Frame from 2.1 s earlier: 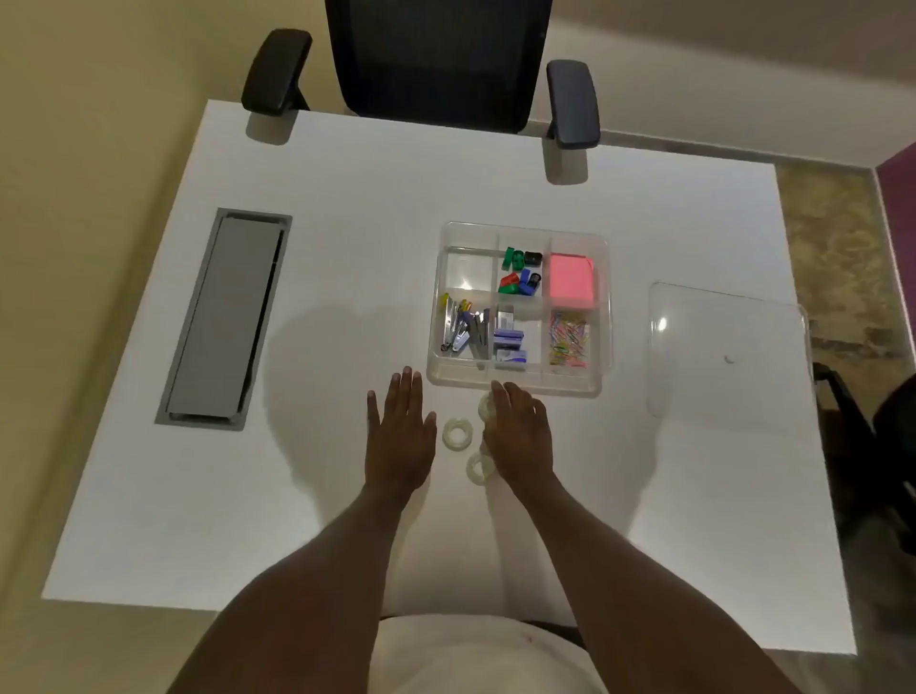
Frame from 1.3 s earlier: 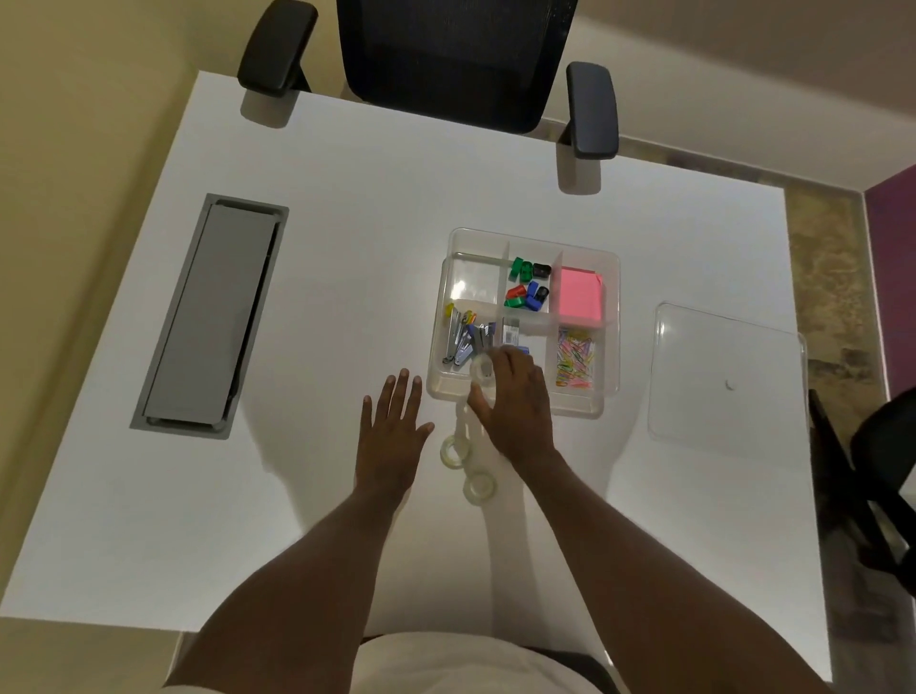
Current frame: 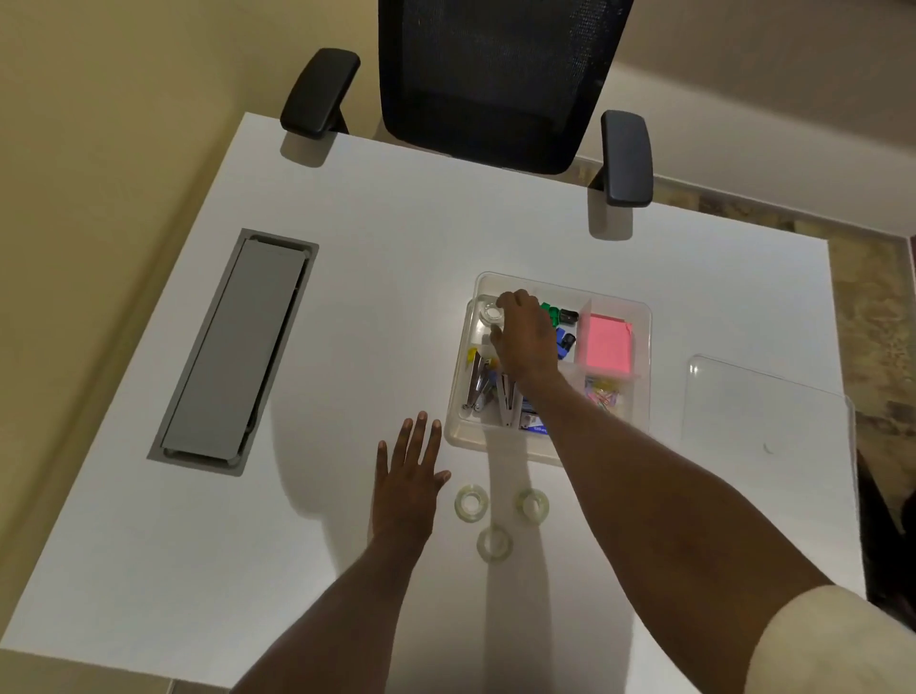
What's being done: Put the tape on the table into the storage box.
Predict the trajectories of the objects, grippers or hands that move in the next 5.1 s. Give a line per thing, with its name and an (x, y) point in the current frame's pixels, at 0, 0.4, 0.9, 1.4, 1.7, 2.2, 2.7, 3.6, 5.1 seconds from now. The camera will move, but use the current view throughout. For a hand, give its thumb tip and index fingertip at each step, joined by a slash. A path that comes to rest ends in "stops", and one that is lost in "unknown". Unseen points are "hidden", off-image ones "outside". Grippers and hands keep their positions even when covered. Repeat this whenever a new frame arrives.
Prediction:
clear tape roll: (532, 504) (531, 505) (530, 507) (516, 468) (518, 362) (510, 316) stops
clear tape roll: (471, 502) (471, 502) (471, 502) (471, 502) (471, 502) (471, 502) (471, 502) (466, 502) (486, 325)
right hand: (503, 337)/(502, 316) (500, 462)/(505, 444) (515, 527)/(538, 494) (504, 478)/(529, 445) (506, 382)/(525, 347) (521, 333)/(521, 318) (503, 374)/(511, 364) (455, 520)/(473, 482) (494, 336)/(494, 309)

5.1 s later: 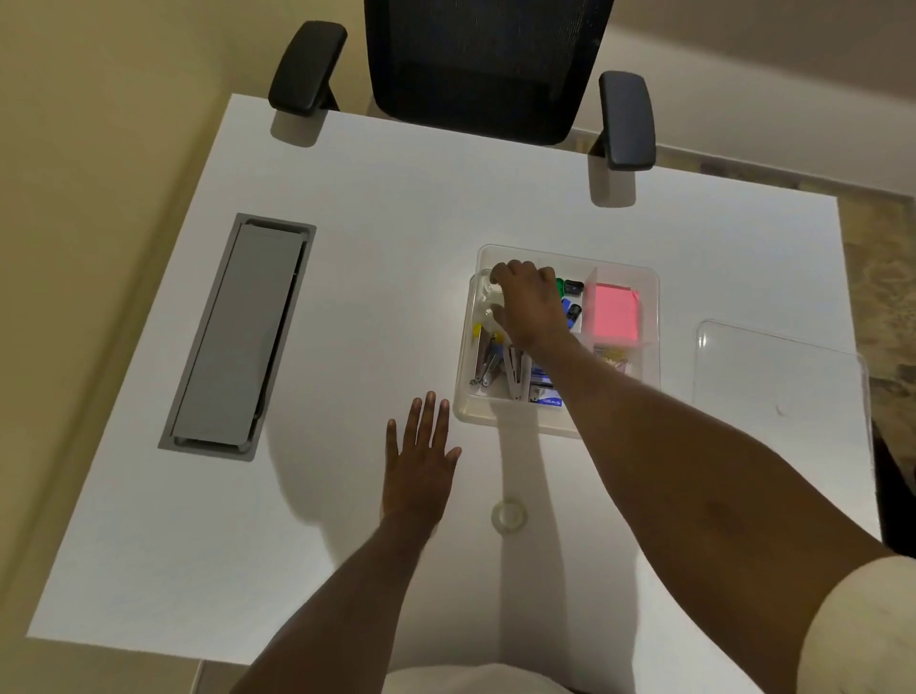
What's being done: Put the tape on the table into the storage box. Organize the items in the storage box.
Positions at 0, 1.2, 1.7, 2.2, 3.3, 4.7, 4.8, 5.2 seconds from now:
clear tape roll: (490, 282) (490, 282) (490, 282) (490, 282) (490, 282) (502, 280) (502, 279) (517, 282)
clear tape roll: (508, 515) (506, 517) (517, 380) (512, 307) (521, 314) hidden hidden hidden
left hand: (455, 449)/(437, 404) (457, 448)/(440, 402) (456, 447)/(438, 403) (454, 448)/(437, 404) (443, 370)/(437, 341) (504, 293)/(495, 288) (508, 289)/(498, 288) (512, 291)/(501, 297)
right hand: (500, 309)/(498, 282) (502, 535)/(507, 500) (506, 404)/(520, 368) (506, 305)/(523, 284) (546, 340)/(548, 316) (526, 319)/(529, 288) (523, 319)/(526, 287) (519, 322)/(528, 295)

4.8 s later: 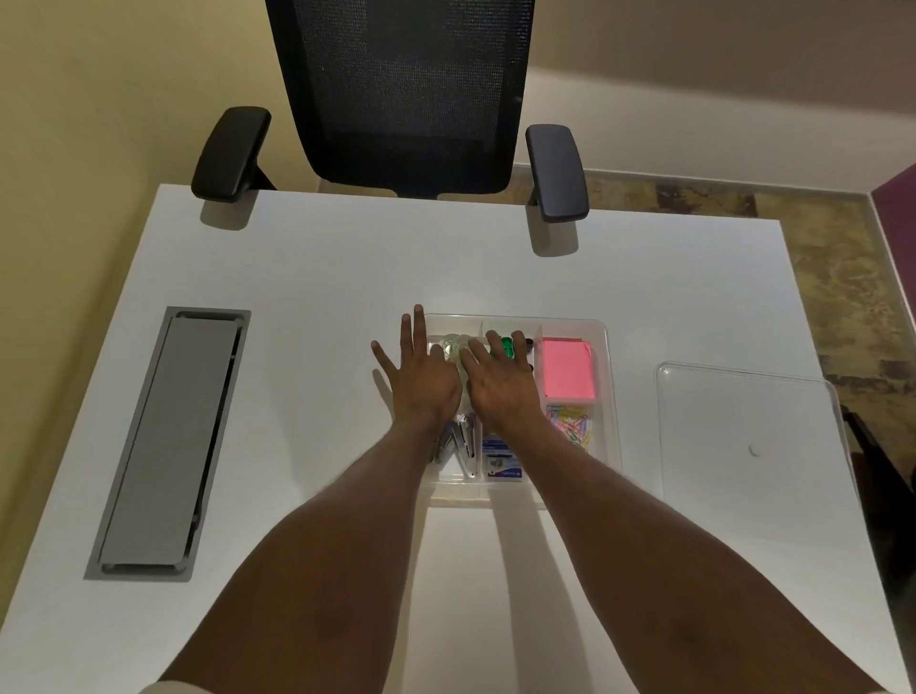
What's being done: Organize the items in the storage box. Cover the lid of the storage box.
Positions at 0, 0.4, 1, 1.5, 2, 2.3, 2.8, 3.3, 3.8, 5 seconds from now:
left hand: (452, 359)/(443, 356) (456, 360)/(448, 365) (435, 382)/(430, 368) (440, 383)/(442, 375) (440, 376)/(441, 385) (445, 378)/(434, 374) (447, 387)/(442, 386) (451, 402)/(436, 384) (488, 485)/(465, 442) (705, 478)/(678, 440)
right hand: (472, 387)/(472, 352) (469, 390)/(475, 360) (469, 395)/(477, 380) (460, 397)/(470, 388) (464, 398)/(473, 385) (461, 402)/(468, 389) (463, 414)/(469, 392) (466, 426)/(477, 404) (534, 498)/(544, 457) (830, 488)/(854, 456)

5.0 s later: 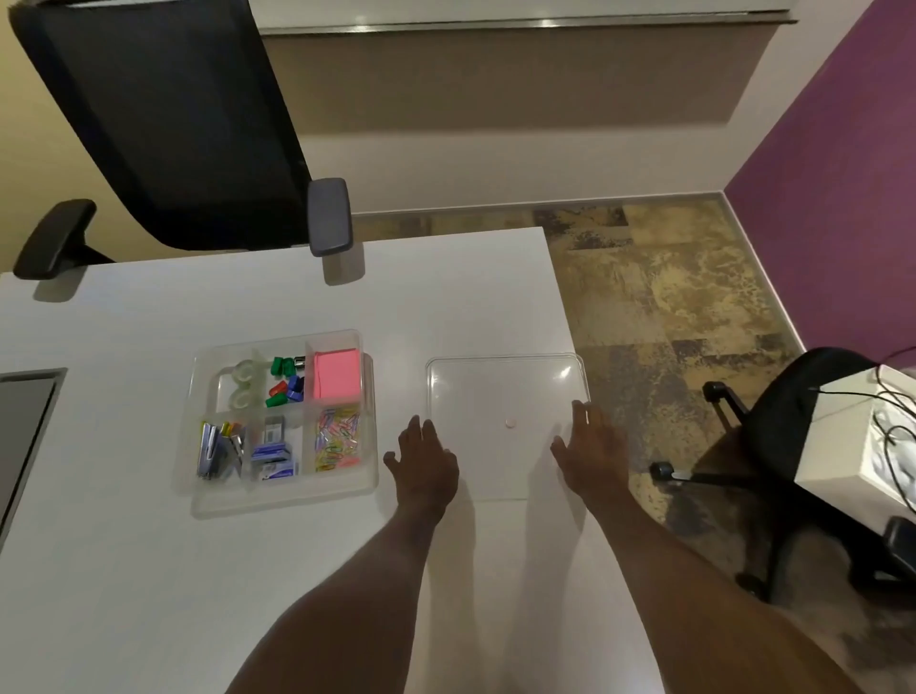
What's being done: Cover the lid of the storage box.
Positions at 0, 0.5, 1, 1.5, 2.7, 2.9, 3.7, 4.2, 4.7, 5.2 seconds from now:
clear plastic box lid: (511, 424) (508, 424) (492, 420) (358, 364) (227, 403) (239, 412) (277, 405) (286, 424) (290, 429) (296, 435)
left hand: (442, 450)/(425, 422) (447, 439)/(422, 426) (407, 423)/(393, 409) (219, 394)/(217, 367) (106, 418)/(94, 411) (137, 426)/(128, 424) (185, 413)/(184, 415) (191, 430)/(190, 433) (223, 390)/(201, 363) (243, 401)/(217, 369)
right hand: (559, 444)/(580, 412) (556, 433)/(587, 419) (561, 410)/(580, 395) (447, 364)/(459, 353) (306, 381)/(334, 361) (321, 391)/(334, 381) (358, 388)/(359, 393) (368, 413)/(368, 417) (327, 388)/(355, 355) (337, 392)/(357, 354)

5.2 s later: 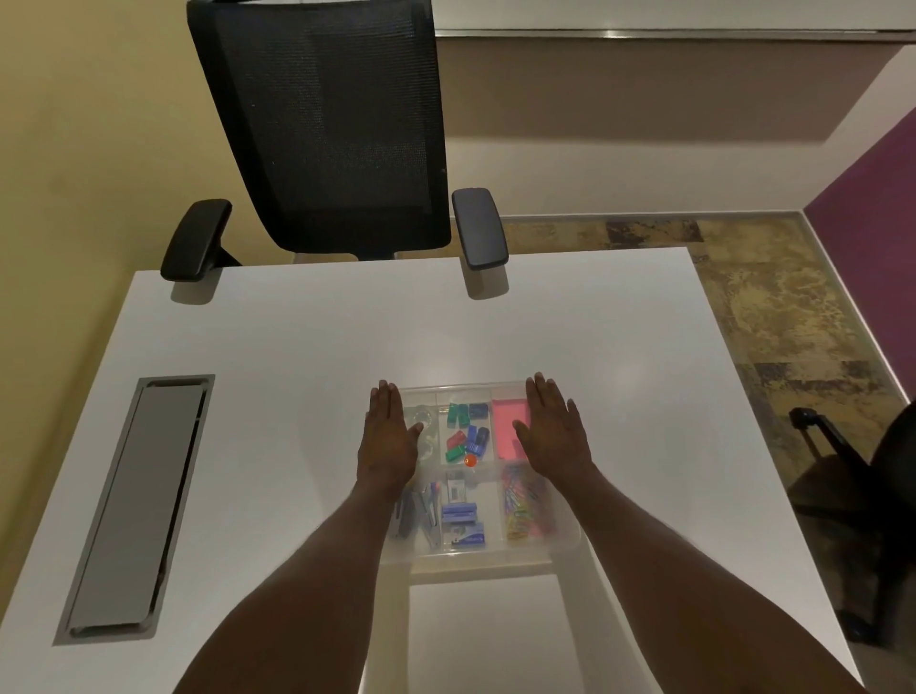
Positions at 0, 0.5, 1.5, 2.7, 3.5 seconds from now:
left hand: (418, 422)/(387, 386) (478, 435)/(464, 396) (447, 490)/(436, 447) (473, 527)/(456, 476) (460, 529)/(457, 478)
right hand: (519, 418)/(535, 378) (518, 420)/(533, 380) (524, 491)/(540, 456) (482, 526)/(496, 478) (472, 558)/(477, 497)

